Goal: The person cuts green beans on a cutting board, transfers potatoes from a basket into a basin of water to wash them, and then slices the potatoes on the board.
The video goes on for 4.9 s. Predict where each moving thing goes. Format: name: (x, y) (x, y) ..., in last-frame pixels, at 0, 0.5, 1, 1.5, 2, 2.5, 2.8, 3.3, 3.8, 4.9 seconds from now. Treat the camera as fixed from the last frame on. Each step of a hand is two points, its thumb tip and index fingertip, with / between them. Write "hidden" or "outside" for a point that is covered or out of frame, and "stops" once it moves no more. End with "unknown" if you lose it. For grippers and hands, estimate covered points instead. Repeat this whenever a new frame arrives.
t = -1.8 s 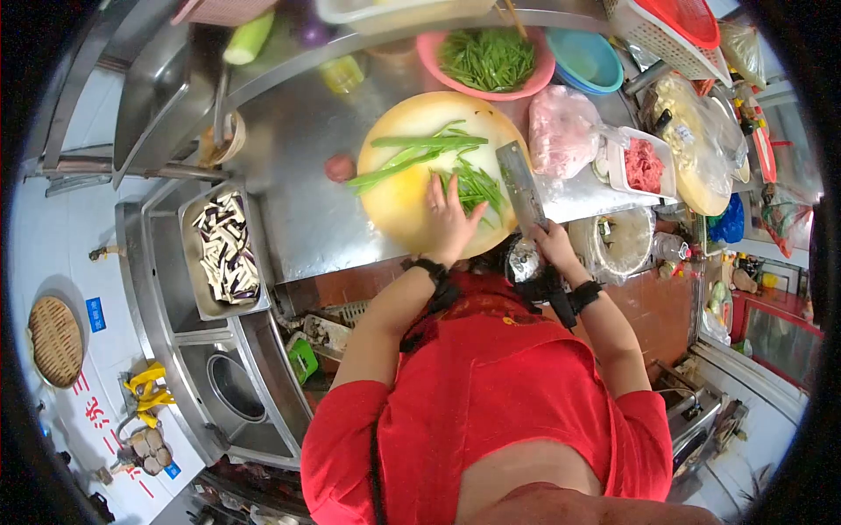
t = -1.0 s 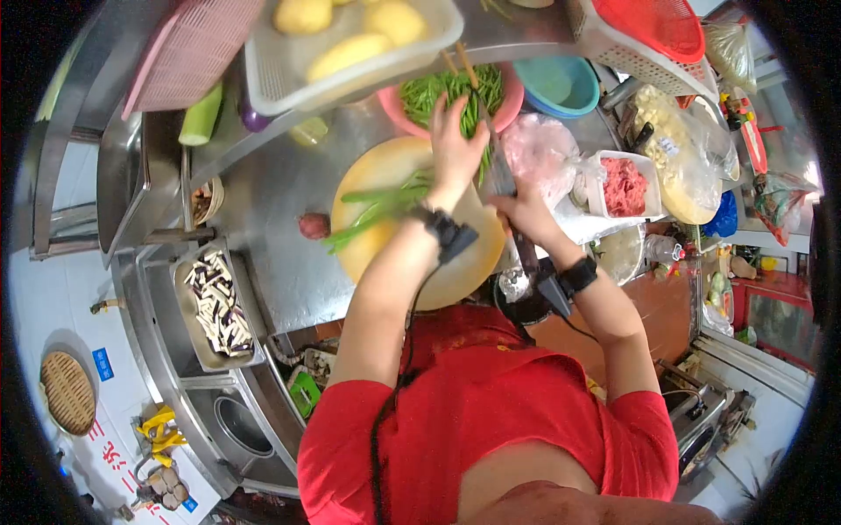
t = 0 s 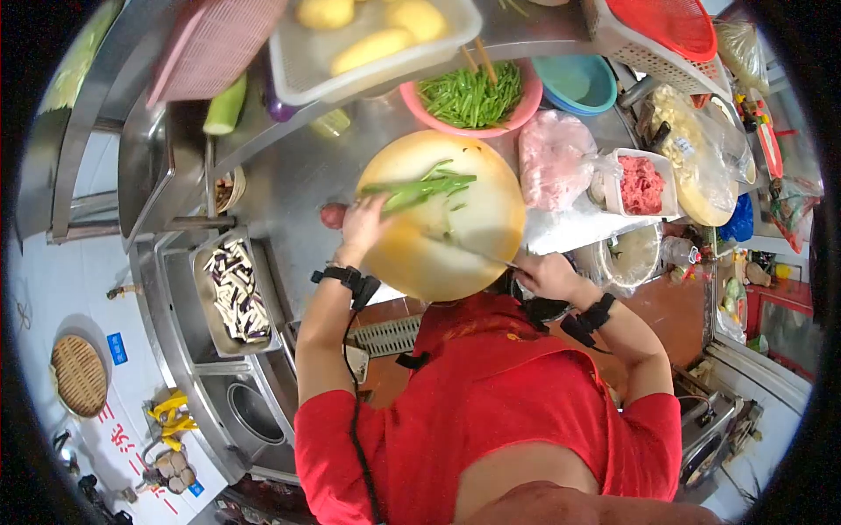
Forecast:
steel cleaver: (473, 253) (485, 223) (482, 235) (478, 238) (482, 241) (482, 241) (479, 247) (472, 250) (463, 251) (451, 256)
bunch of long green beans: (405, 197) (384, 233) (394, 277) (403, 263) (412, 272) (421, 274) (424, 272) (424, 271) (422, 273) (412, 278)
left hand: (391, 213)/(387, 197) (378, 243)/(382, 235) (376, 268)/(381, 257) (420, 256)/(419, 240) (422, 265)/(424, 253) (434, 270)/(434, 254) (436, 268)/(437, 252) (431, 267)/(434, 263) (427, 273)/(433, 261) (419, 280)/(425, 270)
right hand: (520, 275)/(514, 260) (523, 263)/(528, 254) (516, 275)/(523, 268) (514, 278)/(519, 270) (521, 280)/(525, 274) (522, 278)/(526, 272) (525, 281)/(529, 272) (524, 273)/(527, 265) (511, 269)/(517, 261) (497, 274)/(505, 265)

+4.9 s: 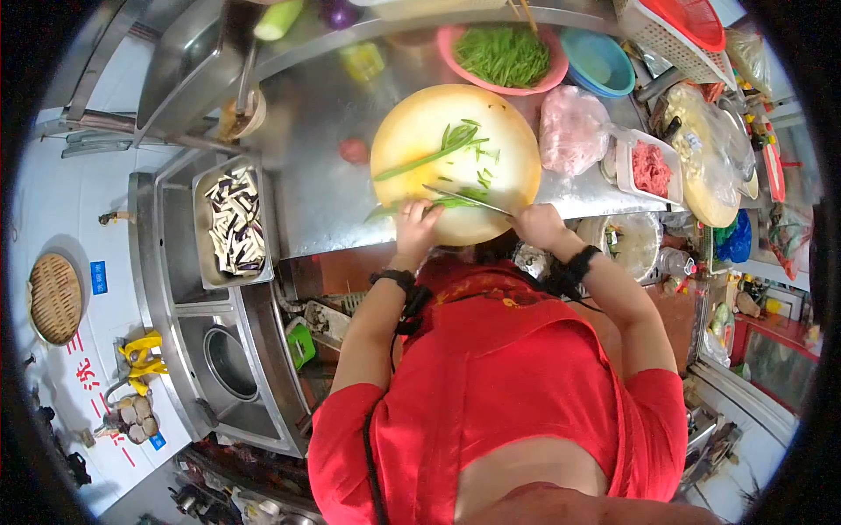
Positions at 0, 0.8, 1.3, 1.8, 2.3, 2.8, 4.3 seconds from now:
steel cleaver: (467, 199) (464, 193) (461, 196) (477, 192) (464, 192) (460, 193) (435, 194)
left hand: (431, 220)/(440, 209) (420, 217)/(424, 206) (415, 216)/(417, 210) (431, 209)/(436, 201) (426, 214)/(430, 203) (426, 213)/(432, 203) (415, 210)/(418, 203)
right hand: (511, 223)/(519, 216) (507, 215)/(515, 210) (505, 218)/(513, 214) (519, 217)/(529, 212) (505, 216)/(514, 211) (502, 213)/(511, 208) (475, 214)/(486, 210)

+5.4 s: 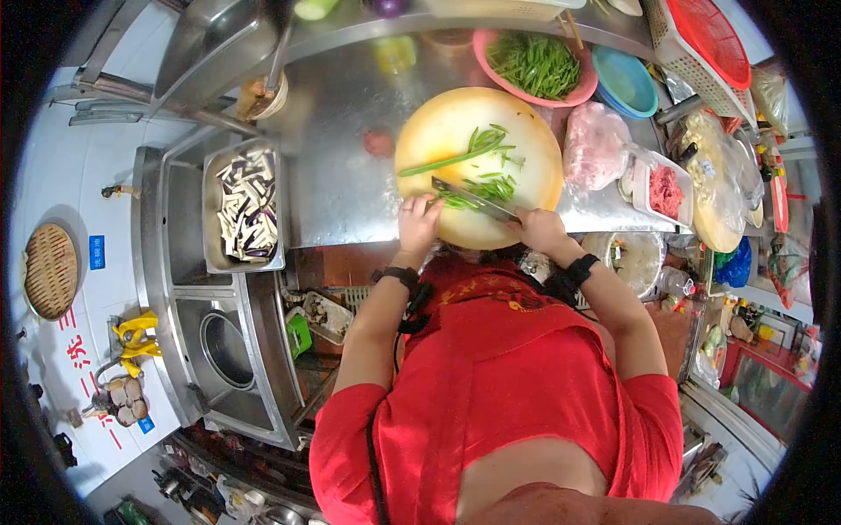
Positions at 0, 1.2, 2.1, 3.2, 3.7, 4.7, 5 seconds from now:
steel cleaver: (473, 199) (468, 198) (468, 199) (471, 198) (496, 194) (486, 198) (480, 205)
long flat green bean: (449, 160) (449, 160) (449, 160) (449, 160) (434, 133) (443, 202) (445, 200)
left hand: (435, 212)/(442, 202) (436, 213)/(440, 203) (437, 211)/(438, 204) (416, 194)/(416, 181) (397, 173)/(399, 166) (397, 186)/(405, 180) (399, 187)/(408, 181)
right hand: (508, 224)/(521, 219) (508, 223)/(518, 221) (508, 228)/(518, 223) (510, 225)/(523, 223) (528, 224)/(540, 222) (522, 223)/(533, 218) (517, 232)/(528, 228)

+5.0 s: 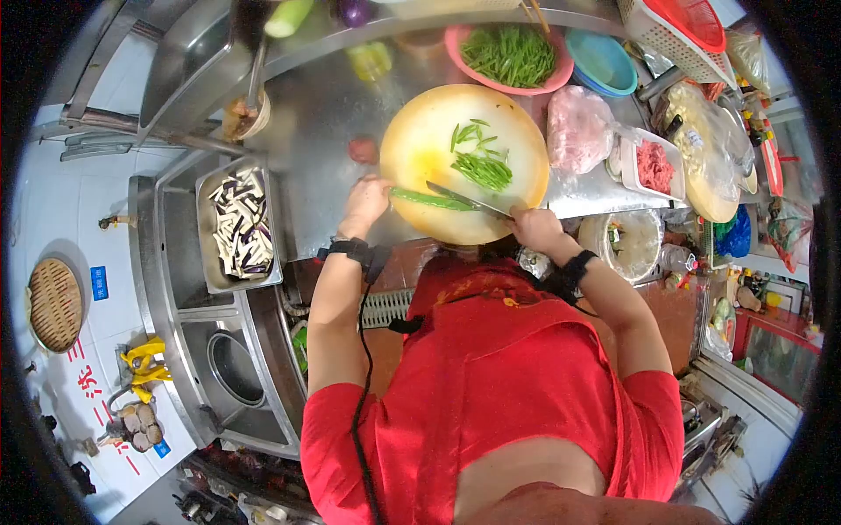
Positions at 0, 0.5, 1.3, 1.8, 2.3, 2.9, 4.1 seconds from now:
left hand: (387, 191)/(394, 185) (385, 193)/(393, 187) (393, 194)/(399, 190) (399, 193)/(398, 185) (404, 198)/(401, 191) (411, 199)/(407, 190) (424, 206)/(423, 202)

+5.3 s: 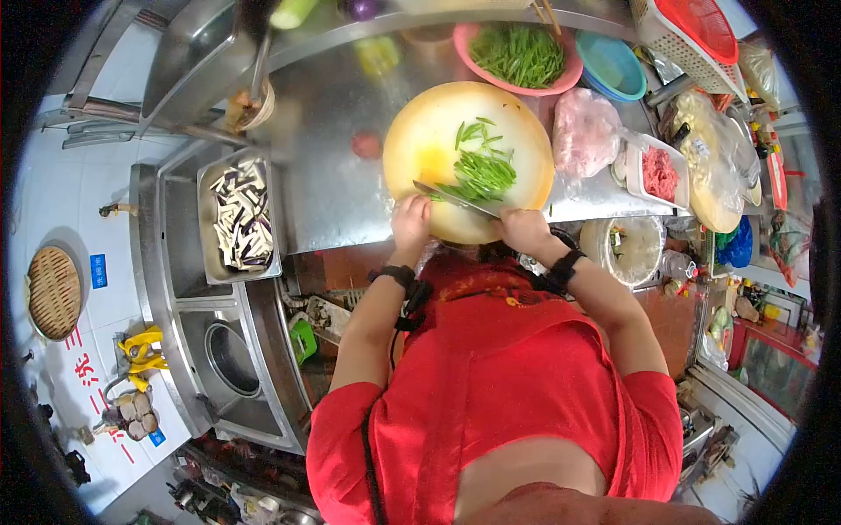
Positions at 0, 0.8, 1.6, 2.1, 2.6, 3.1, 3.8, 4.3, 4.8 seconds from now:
steel cleaver: (455, 199) (526, 162) (523, 155) (574, 92) (552, 173) (521, 182) (570, 85) (590, 93) (499, 145)
pile of sliced green beans: (484, 176) (484, 176) (511, 124) (524, 61) hidden hidden hidden hidden hidden
left hand: (428, 206)/(427, 203) (460, 200)/(442, 179) (524, 137)/(511, 116) (495, 65)/(491, 61) (511, 187)/(511, 161) (530, 173)/(521, 152) (532, 55)/(531, 45) (531, 83)/(530, 47) (416, 10)/(418, 24)
right hand: (493, 224)/(507, 220) (544, 202)/(553, 205) (526, 203)/(526, 199) (590, 138)/(597, 137) (560, 215)/(562, 217) (532, 227)/(533, 227) (597, 134)/(598, 116) (628, 147)/(627, 129) (536, 192)/(538, 173)

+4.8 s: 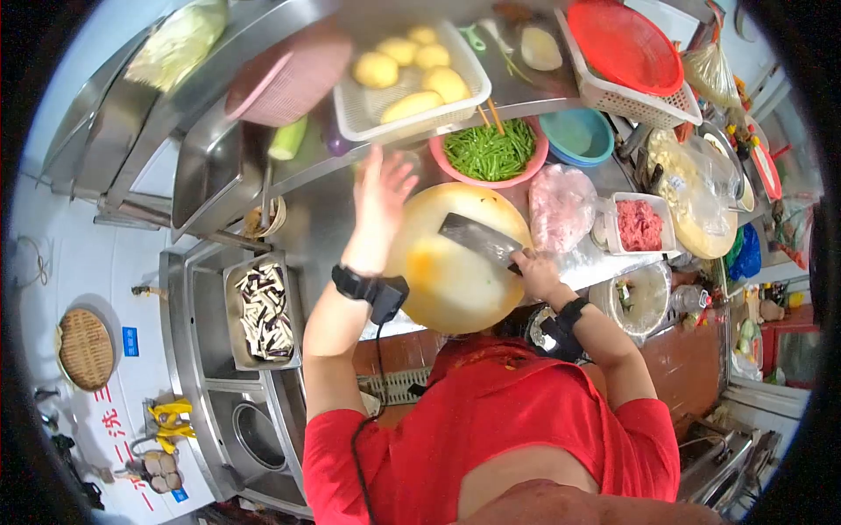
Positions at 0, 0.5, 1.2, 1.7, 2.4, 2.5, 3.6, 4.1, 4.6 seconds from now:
steel cleaver: (480, 240) (471, 248) (408, 283) stops
white plastic basket: (410, 81) (406, 79) (444, 211) (386, 318) (239, 427) (228, 430) (231, 395) (252, 401) (249, 392)
long peeled potato: (411, 106) (411, 106) (411, 278) (370, 374) (245, 449) (239, 447) hidden hidden (228, 433)
large peeled potato: (445, 85) (445, 85) (471, 261) (418, 356) (262, 449) (252, 446) hidden hidden hidden
plump peeled potato: (376, 71) (376, 71) (427, 164) (370, 275) (235, 405) (229, 422) hidden hidden hidden
oval peeled potato: (397, 51) (397, 51) (474, 143) (410, 253) (246, 395) (227, 408) hidden hidden hidden
small round peeled potato: (432, 58) (432, 58) (498, 194) (435, 299) (262, 427) (246, 428) hidden hidden hidden
small peeled potato: (422, 35) (422, 35) (519, 138) (449, 246) (261, 401) (241, 412) hidden hidden hidden
left hand: (375, 149)/(384, 153) (396, 106)/(416, 100) (384, 296)/(404, 276) (361, 402)/(363, 379) (246, 452)/(249, 442) (240, 448)/(243, 437) (293, 433)/(287, 423) (277, 431)/(276, 425) (219, 439)/(224, 433)
right hand: (517, 277)/(517, 259) (522, 295)/(526, 280) (549, 226)/(524, 227) (475, 220)/(456, 217) (241, 421)/(237, 401) (223, 429)/(216, 410) (232, 399)/(242, 389) (268, 410)/(276, 410) (274, 411)/(279, 412)

